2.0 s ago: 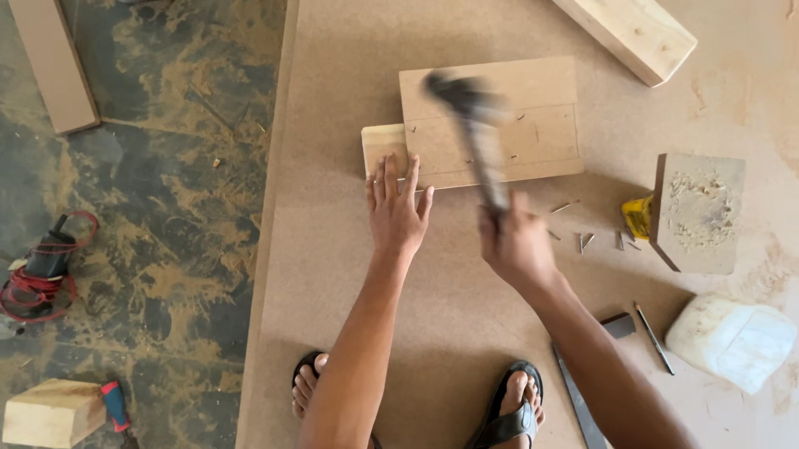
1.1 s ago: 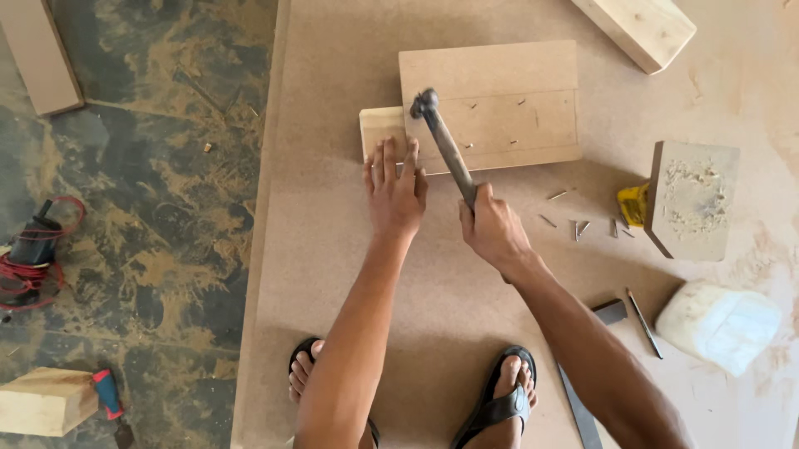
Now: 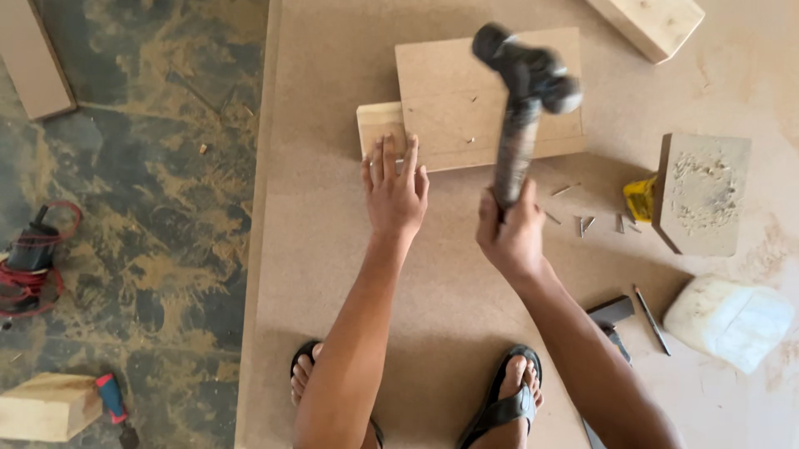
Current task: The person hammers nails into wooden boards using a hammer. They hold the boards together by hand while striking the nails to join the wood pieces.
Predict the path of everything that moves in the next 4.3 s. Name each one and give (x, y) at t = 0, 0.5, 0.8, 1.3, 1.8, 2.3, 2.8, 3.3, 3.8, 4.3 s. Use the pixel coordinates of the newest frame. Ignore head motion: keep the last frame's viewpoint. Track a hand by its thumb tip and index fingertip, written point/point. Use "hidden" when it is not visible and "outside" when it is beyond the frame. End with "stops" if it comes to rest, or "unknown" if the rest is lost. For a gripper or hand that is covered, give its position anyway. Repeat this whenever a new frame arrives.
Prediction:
ball-peen hammer: (518, 131) (450, 141) (520, 133) (458, 152) (640, 132) (644, 156) (511, 139) (505, 145) (512, 125) (602, 135)
left hand: (420, 171)/(411, 141) (420, 173)/(413, 142) (420, 172)/(412, 140) (422, 155)/(410, 125) (443, 172)/(437, 142) (442, 177)/(437, 144) (436, 167)/(435, 137) (440, 160)/(442, 129) (435, 172)/(441, 139) (436, 165)/(441, 138)
right hand: (478, 198)/(494, 195) (464, 195)/(481, 190) (481, 202)/(495, 199) (466, 203)/(480, 203) (560, 213)/(564, 214) (529, 202)/(544, 205) (514, 201)/(523, 200) (514, 192)/(528, 192) (510, 199)/(529, 193) (536, 199)/(548, 197)

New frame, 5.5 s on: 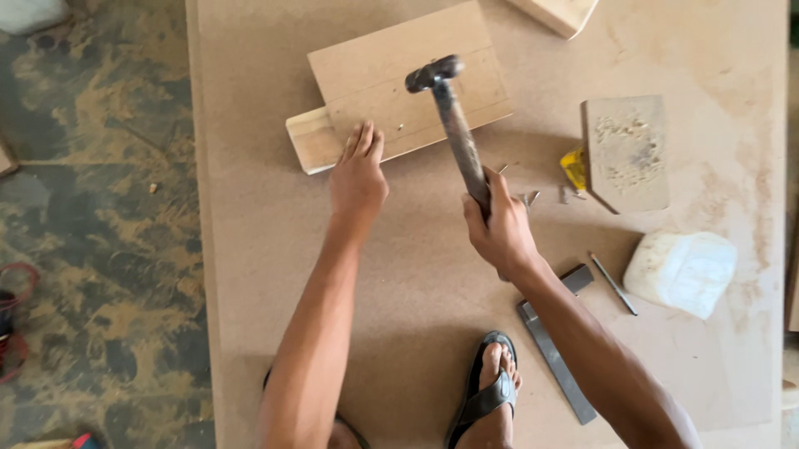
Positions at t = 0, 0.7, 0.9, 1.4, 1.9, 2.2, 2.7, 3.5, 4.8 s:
ball-peen hammer: (461, 143) (570, 161) (458, 152) (481, 137) (558, 152) (465, 143) (528, 158) (470, 140) (523, 184)
left hand: (372, 165)/(377, 131) (382, 180)/(378, 147) (382, 186)/(380, 149) (382, 184)/(381, 150) (383, 181)/(382, 151) (379, 178)/(377, 148) (378, 183)/(378, 151) (377, 180)/(376, 149) (385, 175)/(380, 132)
right hand: (471, 196)/(483, 174) (496, 208)/(504, 197) (477, 210)/(487, 201) (489, 209)/(505, 202) (508, 225)/(518, 216) (476, 211)/(489, 203) (482, 220)/(493, 213) (473, 217)/(484, 207) (478, 216)/(490, 207)

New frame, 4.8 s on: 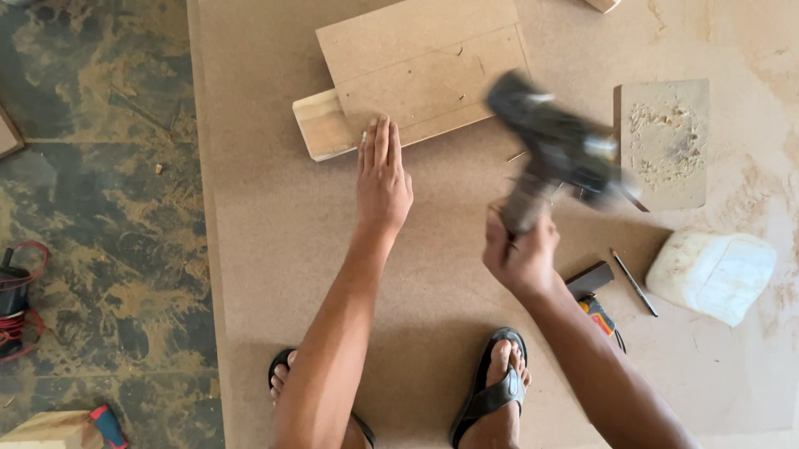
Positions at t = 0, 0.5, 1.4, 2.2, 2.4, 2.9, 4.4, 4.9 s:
ball-peen hammer: (539, 181) (472, 157) (540, 144) (472, 131) (493, 156) (435, 150) (562, 142) (433, 134)
left hand: (393, 168)/(389, 123) (393, 153)/(410, 114) (381, 185)/(375, 148) (374, 185)/(374, 153) (374, 187)/(376, 154) (368, 181)/(371, 149) (368, 173)/(366, 146) (363, 172)/(365, 140)
right hand: (490, 214)/(503, 204) (477, 207)/(491, 207) (497, 211)/(514, 198) (473, 217)/(489, 212) (471, 209)/(484, 203) (458, 197)/(474, 193) (469, 201)/(487, 197) (454, 197)/(470, 192)

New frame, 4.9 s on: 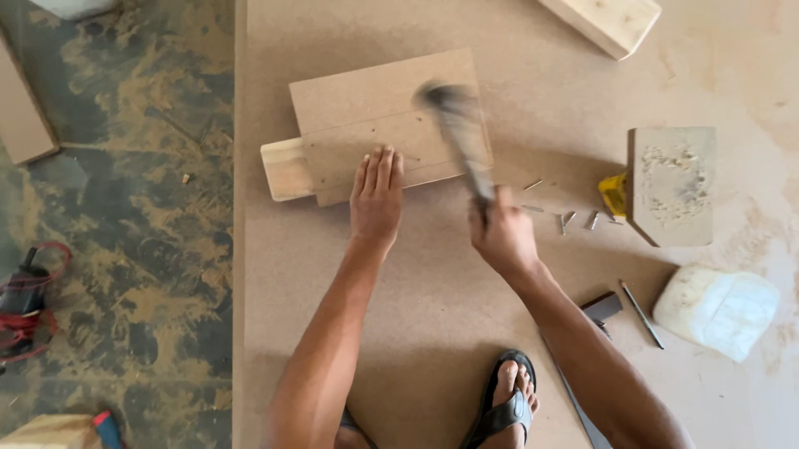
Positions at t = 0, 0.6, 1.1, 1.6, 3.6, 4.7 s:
ball-peen hammer: (464, 150) (464, 150) (449, 152) (493, 140) (484, 184) (621, 205)
left hand: (394, 185)/(398, 155) (399, 181)/(399, 154) (398, 181)/(399, 157) (400, 182)/(402, 153) (380, 205)/(391, 162) (411, 260)/(405, 225)
right hand: (480, 207)/(494, 204) (478, 210)/(495, 206) (467, 207)/(483, 203) (491, 197)/(506, 195) (482, 232)/(498, 229) (528, 241)/(531, 244)

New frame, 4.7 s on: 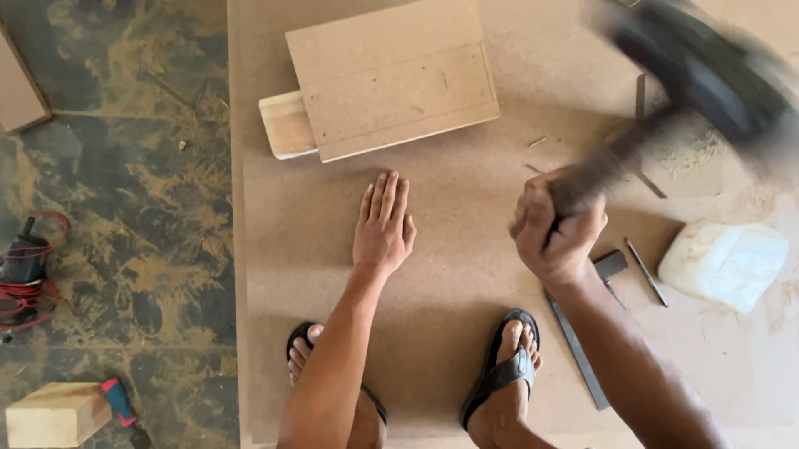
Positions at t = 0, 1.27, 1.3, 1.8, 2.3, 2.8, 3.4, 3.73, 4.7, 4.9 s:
ball-peen hammer: (627, 147) (480, 120) (501, 119) (518, 110) (488, 126) (684, 110) (621, 120) (532, 143) (431, 137) (410, 117)
small steel nail: (537, 142) (537, 142) (537, 142) (537, 142) (537, 142) (537, 142) hidden hidden (347, 123) (348, 124)
left hand: (408, 217)/(401, 180) (407, 214)/(400, 177) (407, 214)/(400, 177) (408, 212)/(402, 175) (406, 209)/(401, 172) (461, 182)/(463, 168) (512, 167)/(514, 147) (363, 136)/(364, 131) (347, 124)/(345, 123) (347, 126)/(344, 125)
right hand: (529, 189)/(532, 193) (479, 197)/(494, 188) (485, 199)/(501, 190) (496, 194)/(513, 182) (497, 175)/(511, 168) (652, 148)/(670, 143) (596, 187)/(598, 186) (522, 203)/(526, 201) (459, 182)/(467, 160) (448, 173)/(453, 138)

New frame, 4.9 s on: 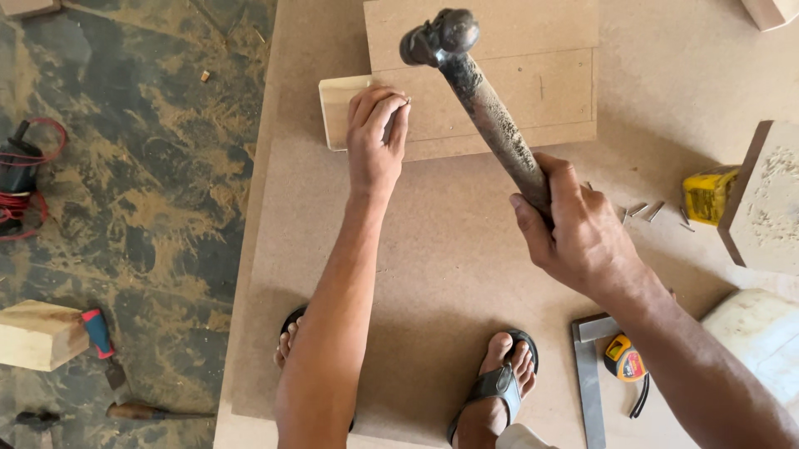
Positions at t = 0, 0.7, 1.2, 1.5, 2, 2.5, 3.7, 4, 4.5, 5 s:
ball-peen hammer: (494, 125) (483, 128) (496, 143) (528, 118) (550, 90) (555, 130) (609, 155) (545, 109) (610, 174) (458, 143)
left hand: (407, 106)/(404, 104) (409, 104)/(407, 104) (405, 107)/(403, 106) (427, 175)/(422, 147) (421, 190)/(418, 183) (429, 184)/(416, 164) (427, 186)/(422, 180) (426, 195)/(419, 187) stops
right hand: (521, 204)/(539, 165) (509, 195)/(530, 186) (515, 204)/(533, 193) (538, 206)/(561, 184) (536, 200)/(559, 187) (522, 194)/(527, 207) (530, 190)/(543, 214) (536, 211)/(553, 208) (529, 200)/(527, 202) (481, 198)/(499, 191)

